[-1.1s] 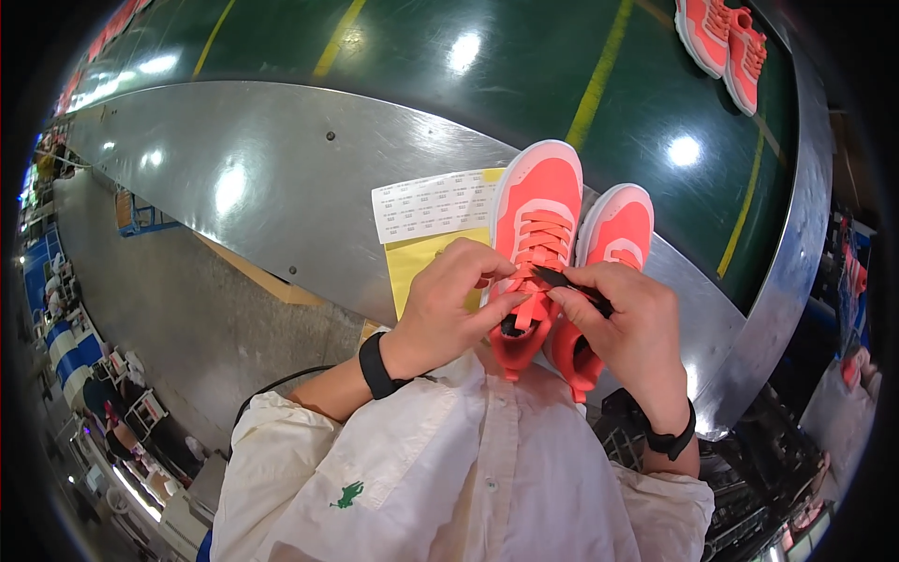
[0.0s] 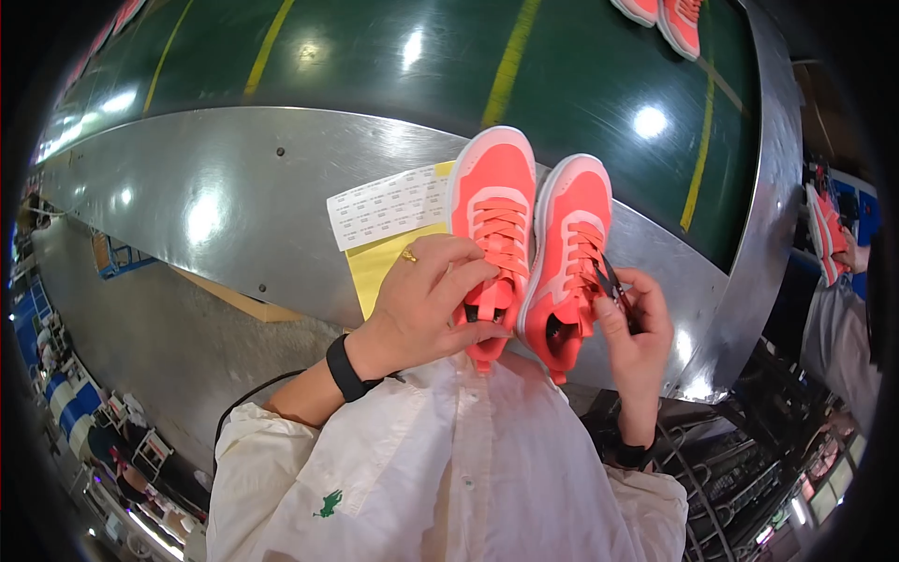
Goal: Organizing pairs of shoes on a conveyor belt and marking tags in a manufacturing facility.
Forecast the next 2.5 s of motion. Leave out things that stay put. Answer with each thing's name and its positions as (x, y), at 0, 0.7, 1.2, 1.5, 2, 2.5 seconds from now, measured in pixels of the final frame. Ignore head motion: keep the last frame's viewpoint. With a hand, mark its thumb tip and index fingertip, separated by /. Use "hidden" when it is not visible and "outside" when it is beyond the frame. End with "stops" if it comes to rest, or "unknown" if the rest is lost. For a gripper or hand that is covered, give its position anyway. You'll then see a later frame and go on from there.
black thread snips: (612, 287) (591, 318) (578, 320) (597, 325) (599, 312) (595, 322)
coral pink sneaker: (569, 257) (582, 266) (584, 267) (587, 270) (586, 271) (578, 295)
left hand: (495, 319)/(493, 267) (539, 316)/(573, 290) (532, 316)/(560, 290) (536, 314)/(561, 279) (535, 323)/(552, 292) (470, 292)/(469, 221)
right hand: (597, 297)/(609, 273) (566, 314)/(576, 300) (562, 322)/(568, 293) (565, 323)/(579, 288) (572, 317)/(583, 281) (560, 317)/(592, 314)

